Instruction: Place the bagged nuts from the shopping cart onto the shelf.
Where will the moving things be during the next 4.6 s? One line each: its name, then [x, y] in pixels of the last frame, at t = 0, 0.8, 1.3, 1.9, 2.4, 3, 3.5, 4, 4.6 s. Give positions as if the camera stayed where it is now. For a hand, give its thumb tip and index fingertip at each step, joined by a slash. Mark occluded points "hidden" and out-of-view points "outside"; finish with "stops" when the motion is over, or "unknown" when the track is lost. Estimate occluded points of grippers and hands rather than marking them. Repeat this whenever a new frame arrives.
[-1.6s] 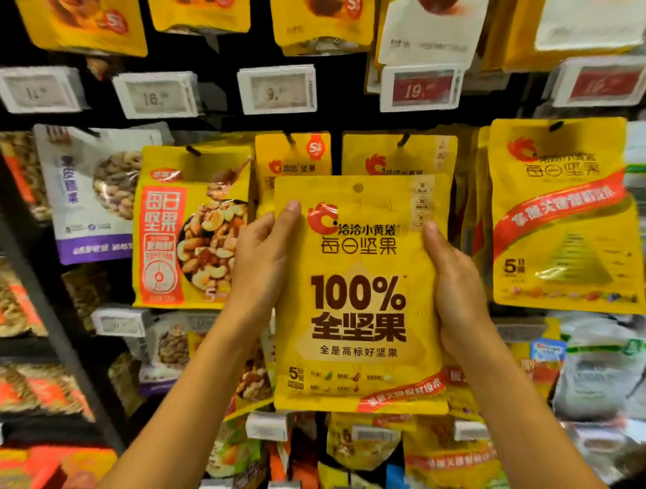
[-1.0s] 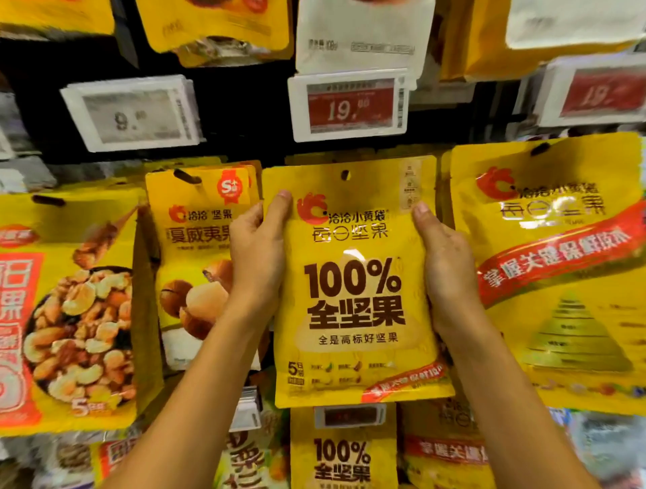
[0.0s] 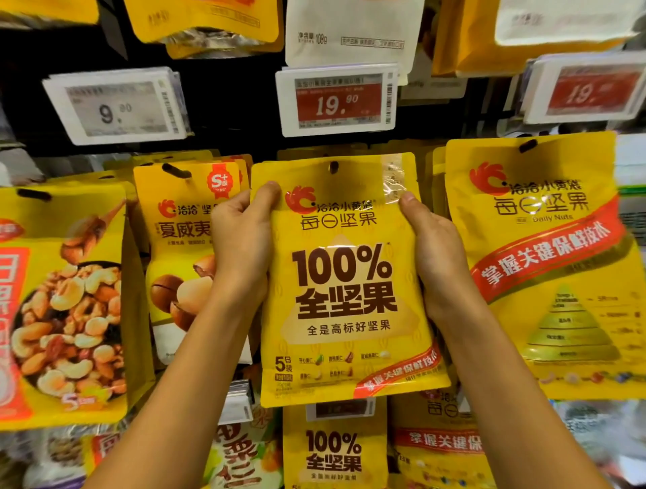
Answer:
yellow 100% mixed nuts bag: [345, 279] [349, 239] stops
left hand: [273, 183]/[291, 198] outside/[130, 486] unknown
right hand: [405, 194]/[373, 213] [230, 486]/[222, 460] unknown

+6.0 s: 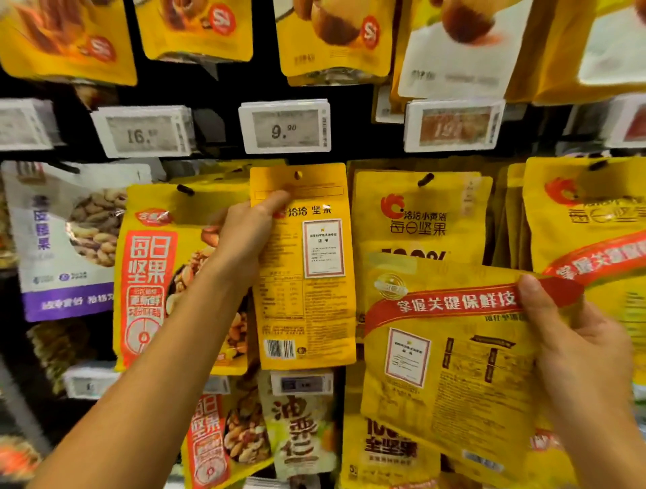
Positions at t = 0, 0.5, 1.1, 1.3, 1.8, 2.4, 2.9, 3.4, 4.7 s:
yellow 100% mixed nuts bag: [459, 363] [444, 361] [455, 368] [425, 346] [467, 346] [435, 324] [435, 270] [437, 269] [441, 275]
left hand: [289, 189]/[290, 205] [282, 194]/[285, 204] [428, 329]/[428, 317] [377, 288]/[386, 286] [308, 260]/[371, 275] [376, 219]/[382, 224] [393, 187]/[398, 200] [390, 188]/[394, 202] [392, 184]/[394, 192]
right hand: [537, 277]/[515, 275] [520, 283]/[500, 281] [524, 270]/[509, 278] [557, 264]/[557, 252] [546, 288]/[496, 282] [488, 245]/[457, 266] [481, 210]/[456, 224] [477, 207]/[451, 223] [477, 207]/[457, 222]

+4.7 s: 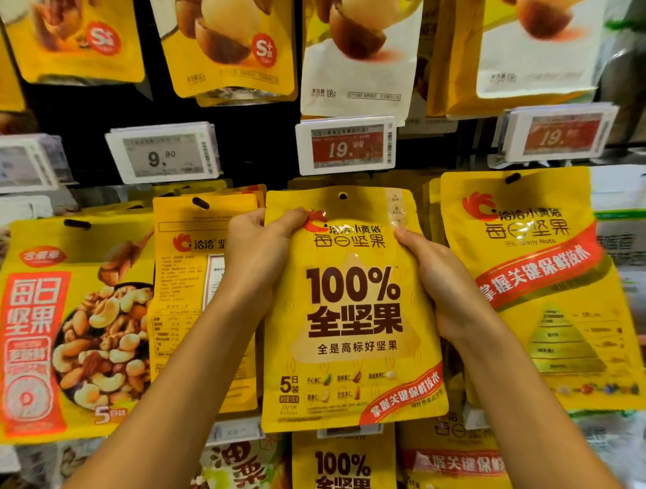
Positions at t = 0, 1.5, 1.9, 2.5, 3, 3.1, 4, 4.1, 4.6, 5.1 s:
yellow 100% mixed nuts bag: [351, 305] [343, 295] stops
yellow and white macadamia bag: [204, 302] [209, 298] [157, 329] [172, 361] [189, 379] [190, 375] [212, 311] [213, 311] [216, 313] [210, 292]
left hand: [303, 207]/[305, 216] [175, 305]/[169, 291] [136, 345]/[118, 310] [106, 412]/[188, 376] [122, 309]/[167, 333] [128, 307]/[152, 343] [154, 199]/[162, 231] [157, 203]/[167, 234] [157, 200]/[182, 231] [197, 349]/[203, 309]
right hand: [395, 227]/[375, 244] [229, 312]/[252, 299] [188, 361]/[211, 325] [182, 356]/[210, 326] [228, 336]/[215, 339] [234, 325]/[219, 327] [243, 256]/[227, 276] [241, 259]/[227, 273] [243, 259]/[224, 285] [223, 331]/[242, 286]

